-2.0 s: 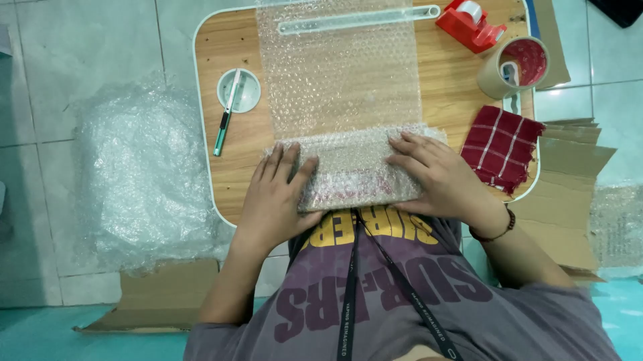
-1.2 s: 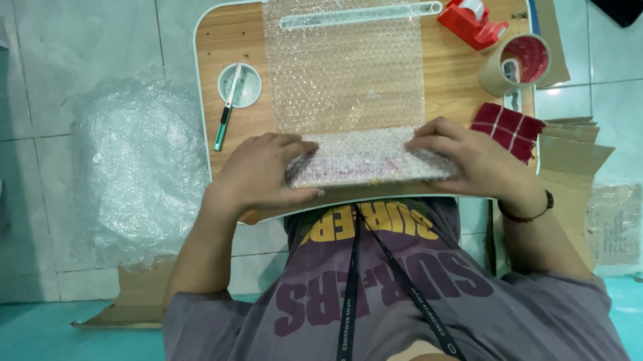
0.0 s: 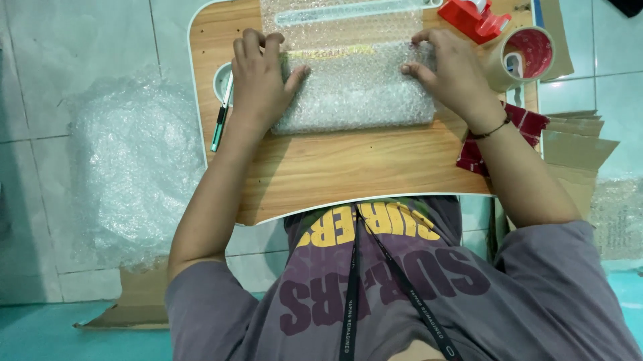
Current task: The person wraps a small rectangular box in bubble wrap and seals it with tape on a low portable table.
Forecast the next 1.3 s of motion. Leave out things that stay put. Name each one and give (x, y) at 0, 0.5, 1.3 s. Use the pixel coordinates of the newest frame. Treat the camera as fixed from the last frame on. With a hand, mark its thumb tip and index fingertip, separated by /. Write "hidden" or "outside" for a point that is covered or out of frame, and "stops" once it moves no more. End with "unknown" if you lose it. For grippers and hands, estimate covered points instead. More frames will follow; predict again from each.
small rectangular box: (354, 88) (349, 88) (352, 105)
bubble wrap sheet: (350, 72) (347, 72) (350, 86)
left hand: (303, 65)/(279, 39) (325, 97)/(317, 70) (346, 147)/(342, 98)
right hand: (403, 69)/(418, 40) (401, 70)/(393, 65) (380, 143)/(371, 94)

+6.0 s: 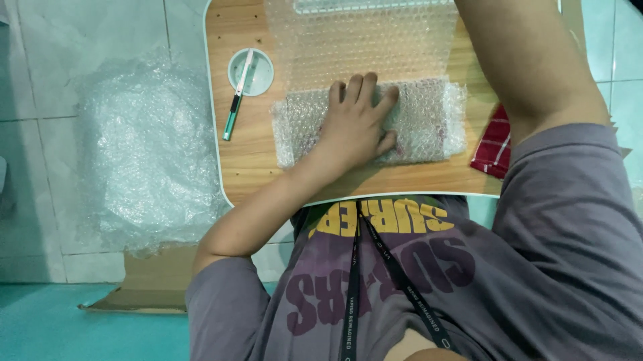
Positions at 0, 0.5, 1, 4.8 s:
left hand: (391, 133)/(390, 93) (400, 129)/(387, 87) (401, 130)/(385, 87) (390, 134)/(375, 92)

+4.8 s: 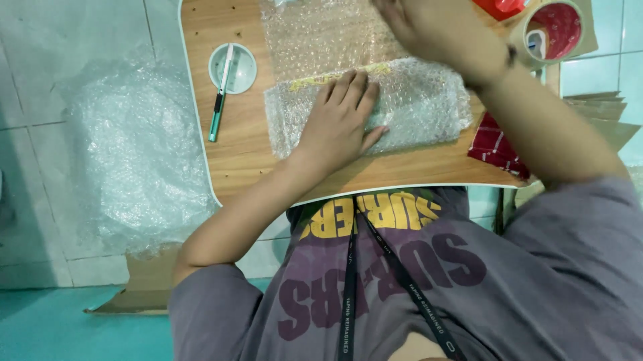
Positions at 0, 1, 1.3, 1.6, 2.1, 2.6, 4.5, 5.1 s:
bubble wrap sheet: (360, 86) (366, 86) (365, 90) (371, 93) (368, 98) (366, 94) (365, 90) (370, 111)
left hand: (387, 124)/(371, 80) (378, 137)/(353, 81) (379, 135)/(355, 77) (365, 153)/(343, 96) (306, 119)/(283, 91) (299, 105)/(272, 93) (283, 37)/(286, 33) (304, 131)/(308, 132)
right hand: outside (395, 98)/(400, 41) (399, 97)/(401, 76) (400, 144)/(407, 91) (428, 117)/(444, 78) (435, 76)/(452, 54) (418, 20)/(426, 12) (435, 116)/(428, 113)

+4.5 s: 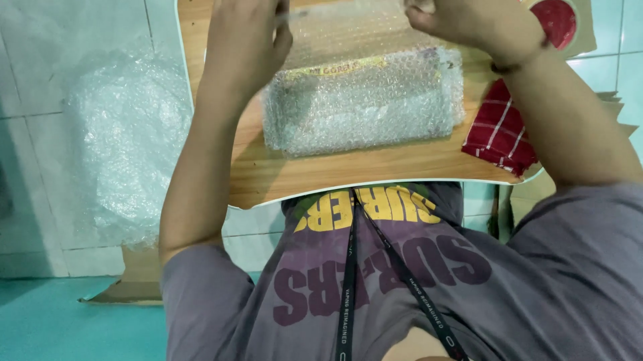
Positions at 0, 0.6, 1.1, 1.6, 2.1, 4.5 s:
bubble wrap sheet: (360, 82) (364, 102) (365, 105) (365, 101) (359, 93) hidden
red tape dispenser: (509, 17) (509, 17) (509, 17) hidden hidden outside
left hand: (276, 24)/(278, 20) (296, 122)/(300, 124) (316, 155)/(308, 131) (312, 148)/(307, 130) (311, 144)/(301, 129) outside
right hand: (414, 11)/(423, 2) (429, 109)/(422, 106) (438, 124)/(431, 113) (409, 142)/(413, 118) (405, 129)/(404, 108) unknown

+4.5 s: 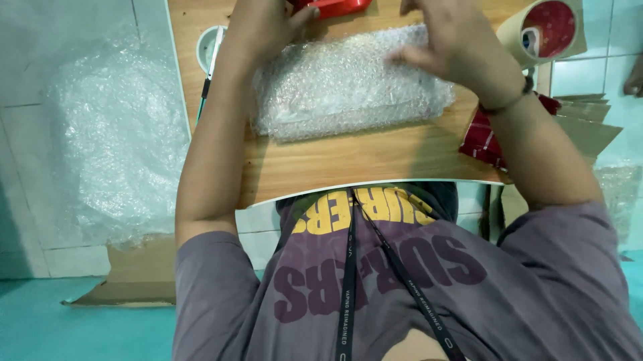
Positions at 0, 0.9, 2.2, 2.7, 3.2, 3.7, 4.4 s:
red tape dispenser: (332, 6) (330, 10) (342, 4) outside (345, 1) (337, 7) (336, 4)
left hand: (311, 14)/(300, 10) (309, 27)/(302, 2) (317, 25)/outside (318, 34)/(319, 0) (315, 29)/outside stops

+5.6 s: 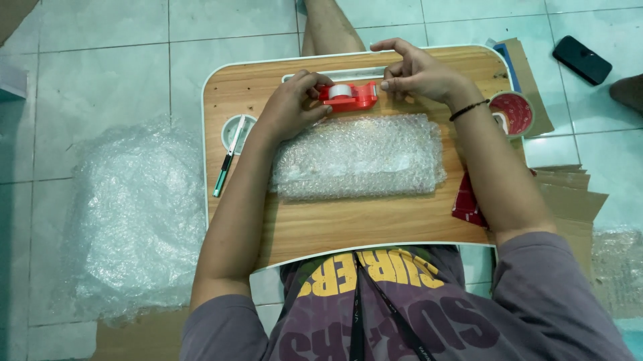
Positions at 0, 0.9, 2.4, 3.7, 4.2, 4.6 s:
small rectangular box: (358, 157) (358, 157) (358, 159) (353, 156) (353, 148) (355, 139)
bubble wrap sheet: (358, 157) (358, 157) (358, 159) (353, 156) (353, 148) (355, 139)
red tape dispenser: (348, 95) (346, 96) (269, 79) stops
left hand: (328, 111)/(330, 87) (326, 112)/(328, 88) (339, 173)/(341, 129) (374, 191)/(383, 156) (348, 189)/(346, 142) (348, 178)/(351, 137)
right hand: (383, 87)/(372, 48) (376, 94)/(368, 49) (402, 164)/(408, 112) (403, 187)/(406, 144) (404, 176)/(401, 138) (406, 166)/(407, 126)

